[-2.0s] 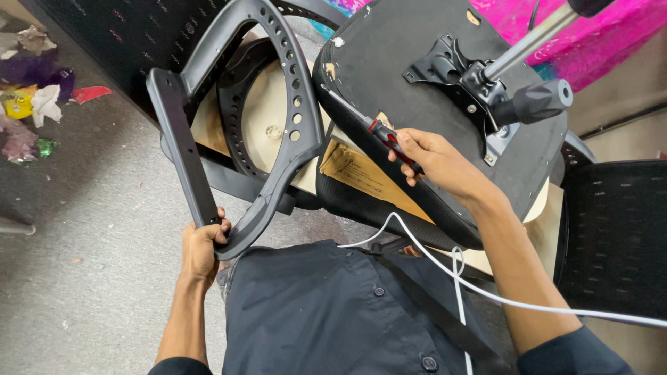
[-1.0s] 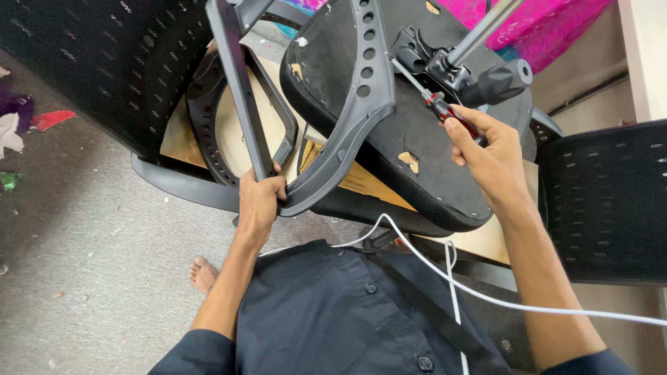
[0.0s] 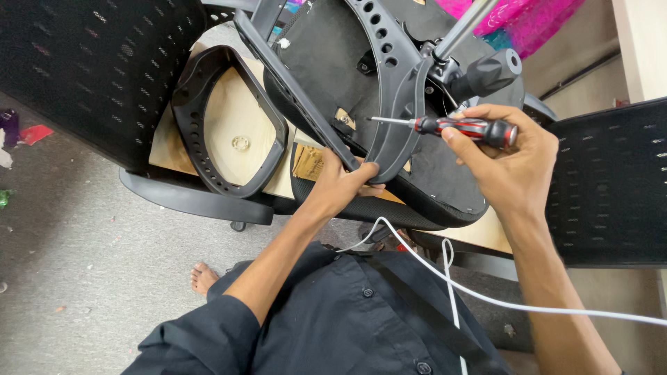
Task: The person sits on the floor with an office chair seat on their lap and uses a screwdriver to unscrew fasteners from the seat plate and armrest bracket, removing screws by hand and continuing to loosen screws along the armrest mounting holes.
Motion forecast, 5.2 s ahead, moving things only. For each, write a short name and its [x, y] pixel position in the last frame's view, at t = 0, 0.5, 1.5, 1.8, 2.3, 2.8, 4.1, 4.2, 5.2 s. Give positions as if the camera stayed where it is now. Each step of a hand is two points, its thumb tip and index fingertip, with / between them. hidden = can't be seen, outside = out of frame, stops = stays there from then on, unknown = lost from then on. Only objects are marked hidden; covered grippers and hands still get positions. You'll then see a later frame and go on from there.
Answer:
red and black screwdriver: [446, 126] [471, 132] [466, 162] [464, 162] [459, 162] [457, 153] stops
left hand: [376, 161]/[352, 154] [426, 164]/[395, 170] [396, 163]/[382, 198] [396, 165]/[382, 197] [397, 164]/[382, 195] [377, 148]/[377, 187] [383, 153]/[372, 184] stops
right hand: [450, 131]/[465, 116] [474, 131]/[492, 117] [465, 161]/[481, 141] [463, 160]/[477, 149] [458, 174]/[466, 159] [453, 157]/[468, 125] [480, 142]/[496, 125] [473, 142]/[492, 130] [465, 160]/[491, 125]

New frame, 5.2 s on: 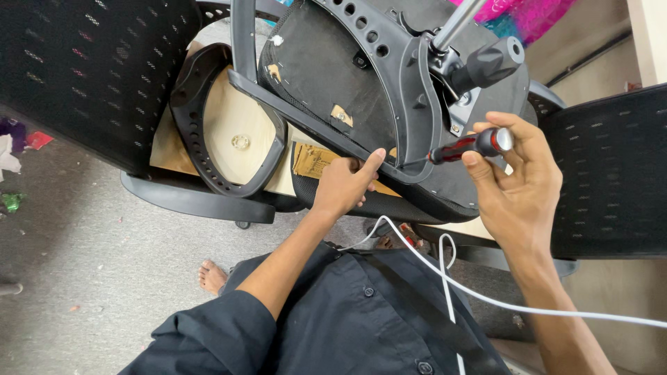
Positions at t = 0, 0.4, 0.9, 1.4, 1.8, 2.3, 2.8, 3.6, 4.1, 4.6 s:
right hand: [465, 156]/[491, 119] [475, 148]/[493, 133] [464, 158]/[485, 120] [458, 160]/[477, 132] [468, 155]/[492, 125] [477, 155]/[501, 123] [468, 156]/[494, 128] [467, 158]/[492, 123] [461, 156]/[490, 126] [470, 158]/[497, 120]

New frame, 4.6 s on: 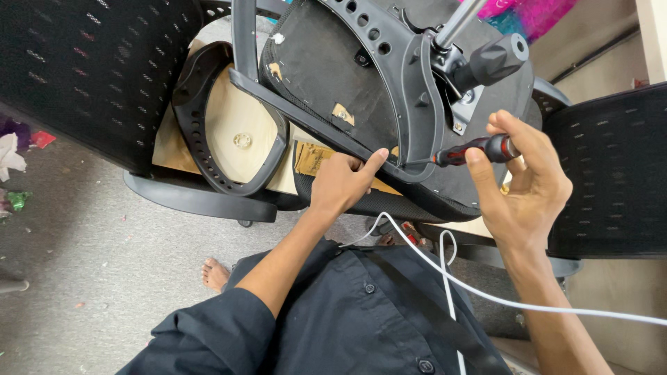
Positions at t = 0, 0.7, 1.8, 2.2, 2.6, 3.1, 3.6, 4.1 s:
red and black screwdriver: [461, 154] [463, 158] [465, 162] [470, 163] [464, 164] [465, 171] [466, 166] [463, 172]
left hand: [385, 152]/[366, 190] [385, 148]/[379, 146] [388, 151]/[384, 145] [408, 192]/[394, 153] [402, 193]/[385, 169] [402, 193]/[386, 168] [398, 188]/[400, 167] [398, 188]/[397, 168]
right hand: [473, 156]/[500, 117] [479, 169]/[503, 127] [470, 166]/[521, 115] [489, 169]/[504, 146] [465, 172]/[512, 138] [473, 182]/[486, 161] [458, 174]/[491, 139] [448, 182]/[476, 156]

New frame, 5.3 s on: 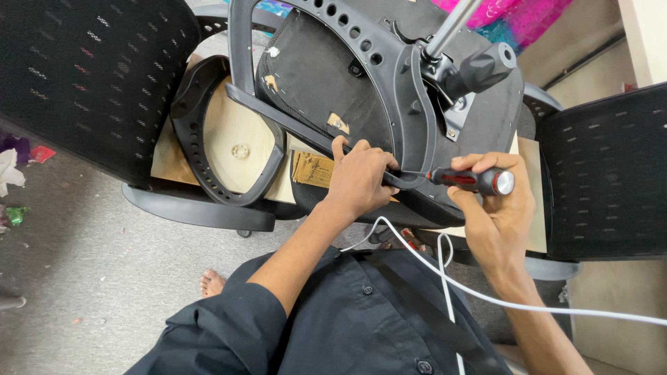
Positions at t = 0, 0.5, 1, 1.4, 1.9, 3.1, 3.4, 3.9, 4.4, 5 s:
red and black screwdriver: [456, 178] [461, 170] [465, 170] [478, 156] [463, 151] [469, 153] [467, 153] [463, 154] [464, 154] [468, 152]
left hand: [393, 193]/[393, 173] [392, 194]/[393, 176] [392, 193]/[394, 172] [404, 198]/[395, 172] [403, 169]/[395, 170] [412, 177]/[400, 164] [397, 140]/[378, 143] [346, 114]/[343, 119] [334, 124]/[274, 97] [322, 126]/[295, 126]
right hand: [452, 188]/[476, 163] [460, 173]/[499, 140] [467, 174]/[506, 136] [492, 156]/[535, 131] [468, 151]/[502, 129] [468, 155]/[504, 135] [468, 155]/[505, 135] [464, 157]/[501, 136] [469, 157]/[506, 137] [471, 155]/[510, 137]

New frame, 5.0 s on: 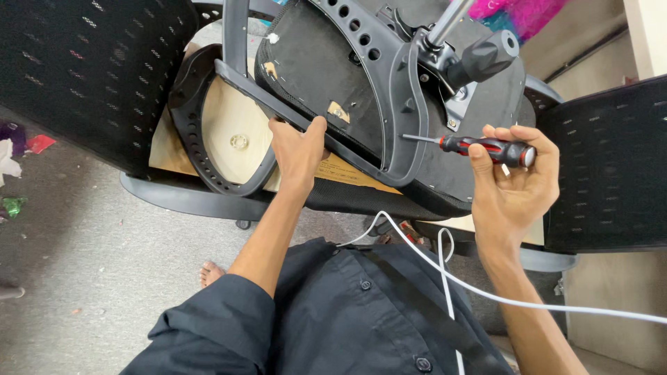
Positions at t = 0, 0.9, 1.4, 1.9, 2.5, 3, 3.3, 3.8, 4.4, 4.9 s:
dark grey perforated armrest: [388, 68] [410, 133] [416, 136] [410, 138] [414, 140] [414, 147] [413, 144] [410, 138] [419, 111] [419, 117]
red and black screwdriver: [469, 147] [471, 145] [458, 139] [447, 136] [450, 138] [443, 137] [442, 134] [440, 144] [433, 150] [412, 162]
left hand: [319, 119]/[292, 119] [294, 152]/[295, 137] [299, 143]/[297, 123] [306, 122]/[295, 86] [389, 173]/[381, 141] [395, 173]/[389, 139] [395, 173]/[390, 139] [396, 173]/[387, 141] [405, 148]/[410, 141] [395, 174]/[378, 149]
right hand: [472, 150]/[512, 132] [478, 141]/[530, 121] [452, 141]/[493, 121] [439, 139]/[473, 117] [444, 140]/[480, 118] [432, 144]/[460, 114] [434, 141]/[451, 111] [432, 155]/[443, 135] [422, 151]/[419, 141] [416, 148]/[407, 164]

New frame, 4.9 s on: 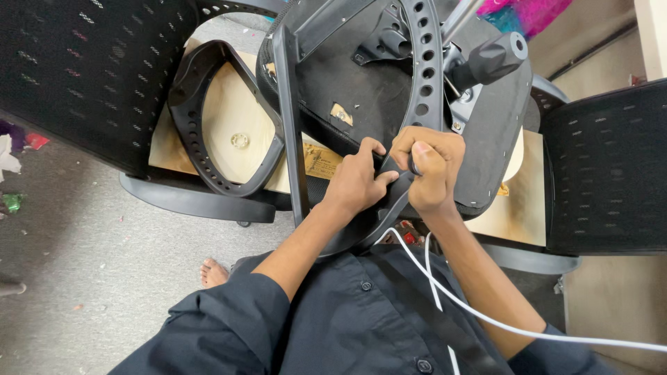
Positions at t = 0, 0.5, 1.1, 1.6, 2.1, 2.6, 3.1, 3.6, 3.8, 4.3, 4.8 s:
dark grey perforated armrest: [421, 118] [423, 119] [421, 120] [420, 119] [421, 120] [419, 114] [414, 123] [410, 135] [419, 117] [420, 122] [419, 122]
red and black screwdriver: [414, 164] [406, 167] [403, 182] [417, 164] [432, 169] [428, 155] [457, 158] [462, 147] [439, 157] [425, 168] [441, 172]
right hand: [418, 149]/[409, 165] [387, 172]/[390, 179] [398, 166]/[400, 181] [431, 143]/[410, 162] [431, 156]/[430, 176] [433, 139]/[422, 163] [439, 130]/[425, 155] [435, 153]/[442, 165] [411, 152]/[414, 161] [400, 176]/[411, 178] [416, 156]/[417, 174]

